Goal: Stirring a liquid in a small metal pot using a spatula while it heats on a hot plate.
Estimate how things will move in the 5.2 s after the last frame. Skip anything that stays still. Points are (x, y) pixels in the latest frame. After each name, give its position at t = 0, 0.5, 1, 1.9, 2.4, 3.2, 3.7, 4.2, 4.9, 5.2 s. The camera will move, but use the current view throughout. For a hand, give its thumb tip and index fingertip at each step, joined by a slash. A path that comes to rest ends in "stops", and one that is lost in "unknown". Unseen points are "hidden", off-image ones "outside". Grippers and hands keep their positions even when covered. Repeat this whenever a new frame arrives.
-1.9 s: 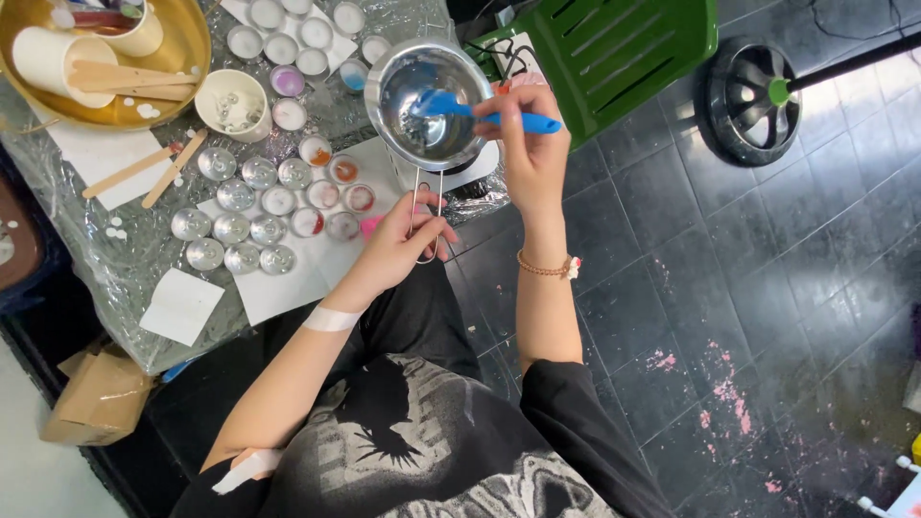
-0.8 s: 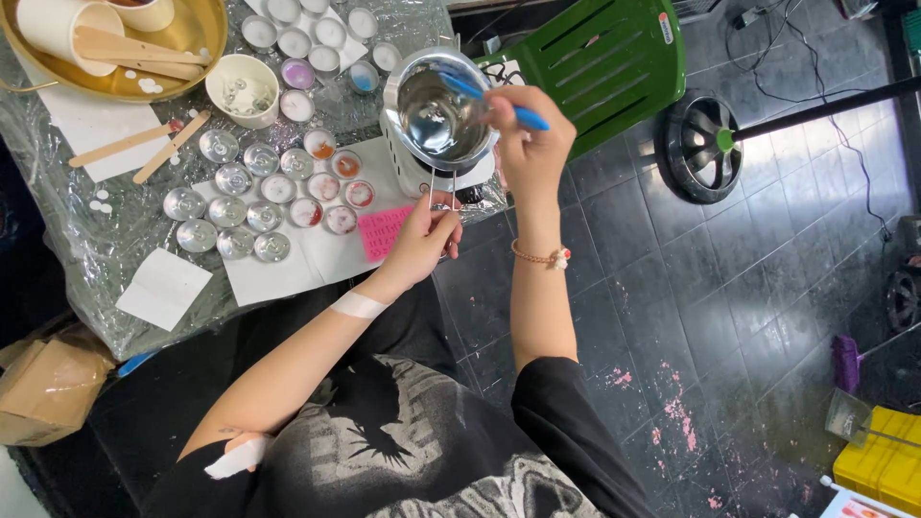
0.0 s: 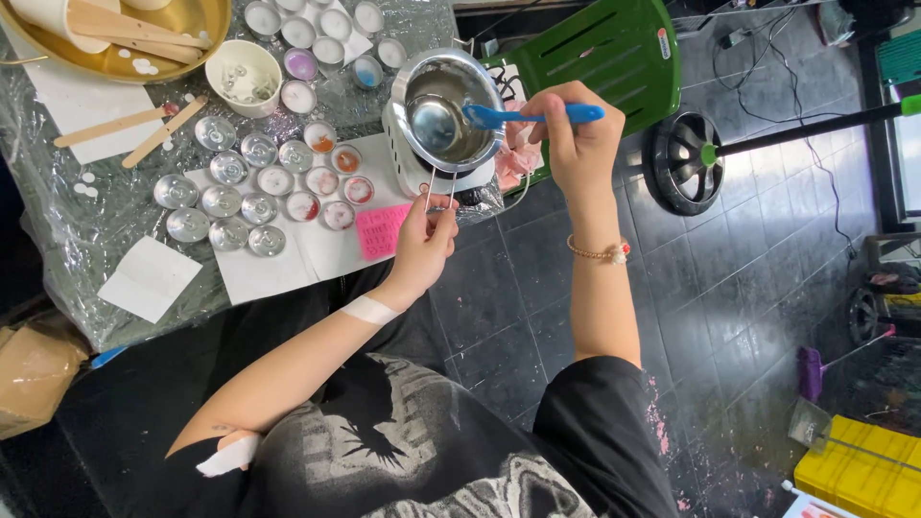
small metal pot with wire handle: (448, 109) (447, 110) (446, 111) (442, 110) (442, 109) (445, 113) (455, 112) (466, 117) stops
blue silicone spatula: (531, 115) (536, 124) (508, 169) (490, 161) (505, 160) (502, 152) (510, 164) (515, 151) (517, 174) (497, 161)
left hand: (452, 211)/(454, 208) (452, 215)/(454, 210) (452, 213)/(455, 210) (452, 210)/(455, 210) (452, 212)/(455, 210) (453, 214)/(455, 212) (452, 215)/(456, 212) (451, 215)/(454, 215) (456, 216)/(461, 216) (483, 220)/(492, 235)
right hand: (550, 92)/(537, 107) (545, 109)/(547, 112) (513, 165)/(513, 166) (504, 149)/(501, 156) (516, 148)/(514, 156) (519, 138)/(507, 146) (534, 145)/(522, 149) (533, 138)/(531, 147) (532, 156)/(533, 169) (478, 176)/(490, 168)

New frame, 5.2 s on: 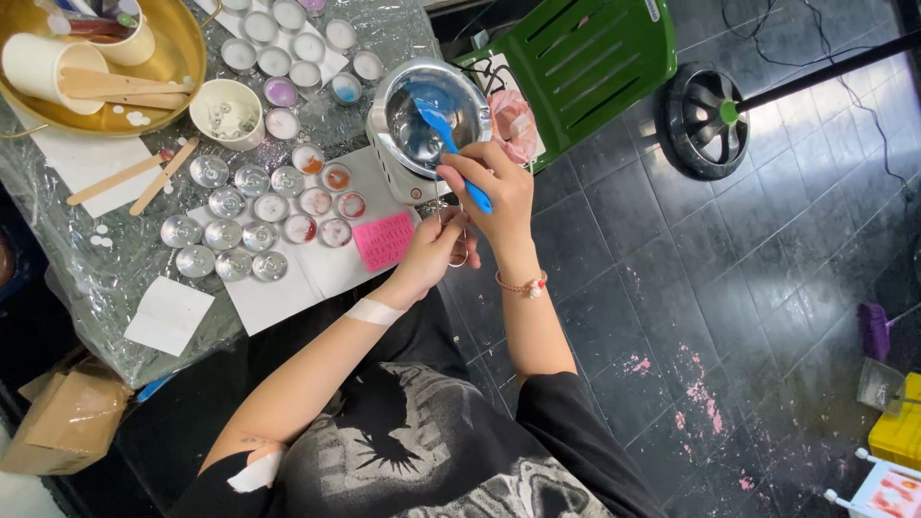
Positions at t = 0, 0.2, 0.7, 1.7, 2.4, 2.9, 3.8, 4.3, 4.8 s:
blue silicone spatula: (453, 152) (445, 179) (447, 152) (437, 157) (439, 185) (447, 142) (436, 150) (450, 181) (517, 160)
left hand: (462, 213)/(473, 227) (468, 216)/(478, 233) (469, 216)/(480, 233) (474, 215)/(479, 228) (471, 215)/(481, 229) (464, 214)/(475, 233) (458, 216)/(469, 239) (456, 217)/(464, 238) (434, 219)/(441, 229)
right hand: (438, 170)/(447, 161) (429, 198)/(440, 192) (434, 182)/(442, 171) (424, 189)/(433, 179) (434, 199)/(442, 193) (452, 157)/(449, 154) (434, 170)/(438, 168) (451, 182)/(454, 186) (567, 171)/(536, 171)

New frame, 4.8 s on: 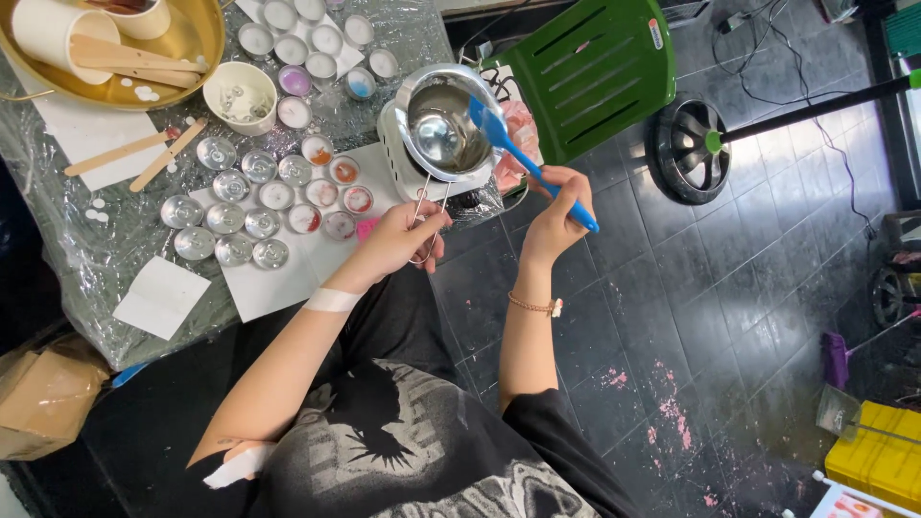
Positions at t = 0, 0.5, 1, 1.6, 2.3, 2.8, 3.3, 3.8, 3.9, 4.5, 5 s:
blue silicone spatula: (530, 164) (500, 188) (506, 191) (524, 190) (536, 190) (533, 183) (524, 190) (527, 196) (531, 196) stops
left hand: (442, 217)/(447, 228) (423, 213)/(421, 201) (424, 213)/(422, 207) (421, 210)/(417, 206) (422, 210)/(419, 207) (424, 211)/(421, 209) (424, 213)/(420, 209) (428, 215)/(423, 210) (427, 214)/(423, 210) (433, 217)/(429, 215) (447, 223)/(444, 221)
right hand: (578, 178)/(547, 177) (523, 207)/(521, 205) (510, 218)/(516, 214) (549, 216)/(549, 212) (553, 213)/(555, 209) (548, 208)/(550, 203) (543, 213)/(543, 207) (542, 216)/(545, 210) (552, 220)/(554, 215) (590, 229)/(572, 213) (583, 225)/(566, 213)

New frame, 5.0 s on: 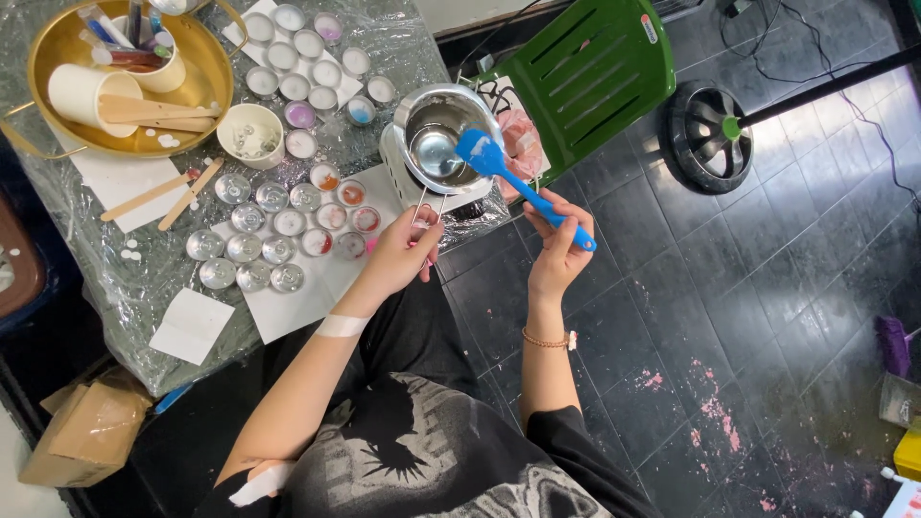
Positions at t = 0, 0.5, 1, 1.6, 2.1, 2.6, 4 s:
blue silicone spatula: (524, 189) (523, 186) (521, 188) (528, 179) (533, 174) (570, 158) (497, 36)
left hand: (441, 227)/(439, 227) (435, 230)/(434, 215) (420, 223)/(418, 212) (433, 228)/(440, 222) (435, 230)/(446, 228) (426, 216)/(446, 227) (428, 212)/(452, 219)
right hand: (573, 217)/(556, 207) (567, 226)/(551, 212) (559, 219)/(548, 207) (590, 206)/(569, 193) (603, 192)/(572, 196) (647, 144)/(612, 156) (565, 56)/(549, 54)

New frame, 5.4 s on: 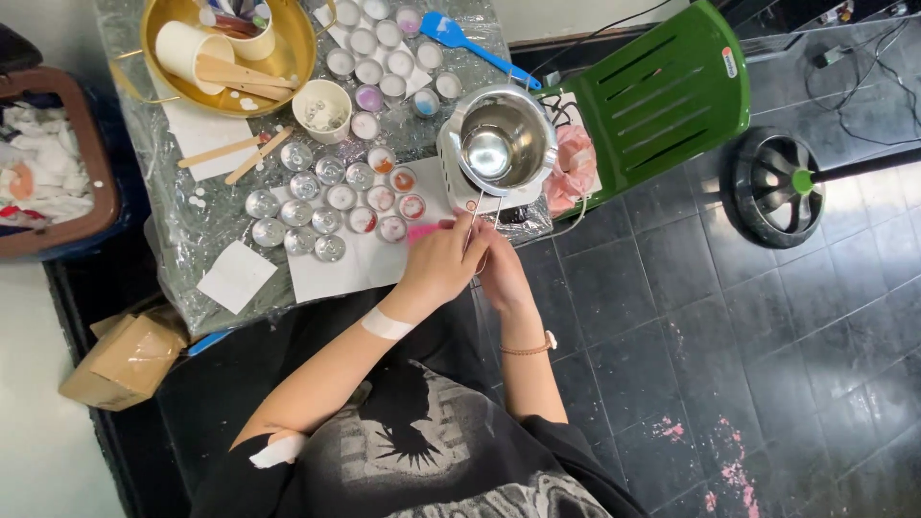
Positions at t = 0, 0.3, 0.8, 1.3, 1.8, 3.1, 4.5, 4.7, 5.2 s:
small metal pot with wire handle: (502, 140) (515, 141) (500, 141) (506, 142) (500, 145) (502, 144) (508, 147) (493, 149) (437, 144)
left hand: (488, 235)/(473, 213) (493, 253)/(465, 269) (353, 275)/(346, 287) (448, 279)/(455, 284) (507, 251)/(511, 235) (502, 239)/(516, 223) (487, 279)/(491, 252) (406, 295)/(405, 270) (403, 307)/(395, 286)
right hand: (488, 223)/(460, 213) (494, 216)/(475, 222) (497, 221)/(484, 232) (505, 222)/(492, 231) (493, 226)/(479, 236) (497, 228)/(481, 237) (518, 234)/(506, 240) (506, 236)/(495, 245) (456, 233)/(450, 243)

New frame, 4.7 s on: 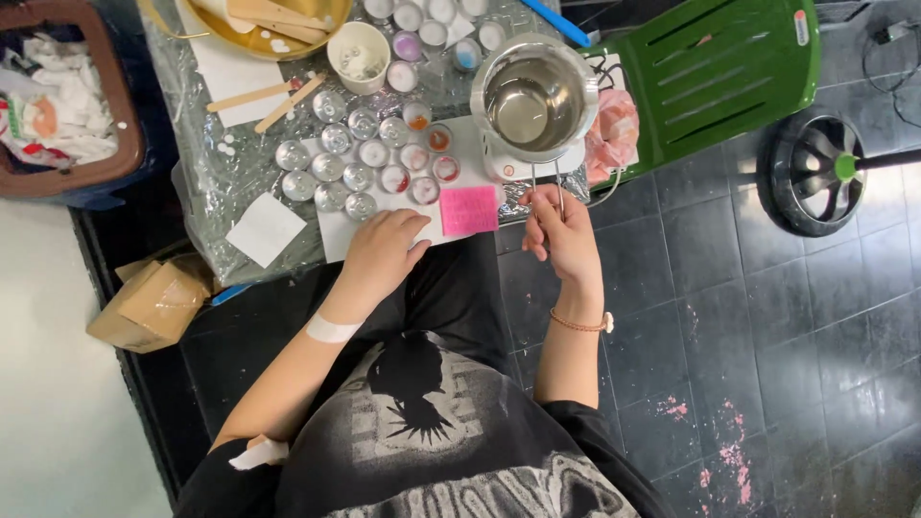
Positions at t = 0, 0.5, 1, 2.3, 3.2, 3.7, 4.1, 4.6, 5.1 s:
small metal pot with wire handle: (534, 98) (475, 86) (459, 94) (441, 96) (444, 93) (445, 93) (444, 95) (448, 88) (463, 78)
left hand: (425, 244)/(426, 219) (421, 258)/(414, 235) (423, 257)/(416, 234) stops
right hand: (536, 193)/(523, 202) (485, 185)/(477, 195) (472, 192)/(470, 200) (459, 192)/(466, 191) (467, 192)/(474, 190) (467, 192)/(475, 188) (464, 193)/(473, 189) (470, 187)/(474, 185) (480, 185)/(475, 192)

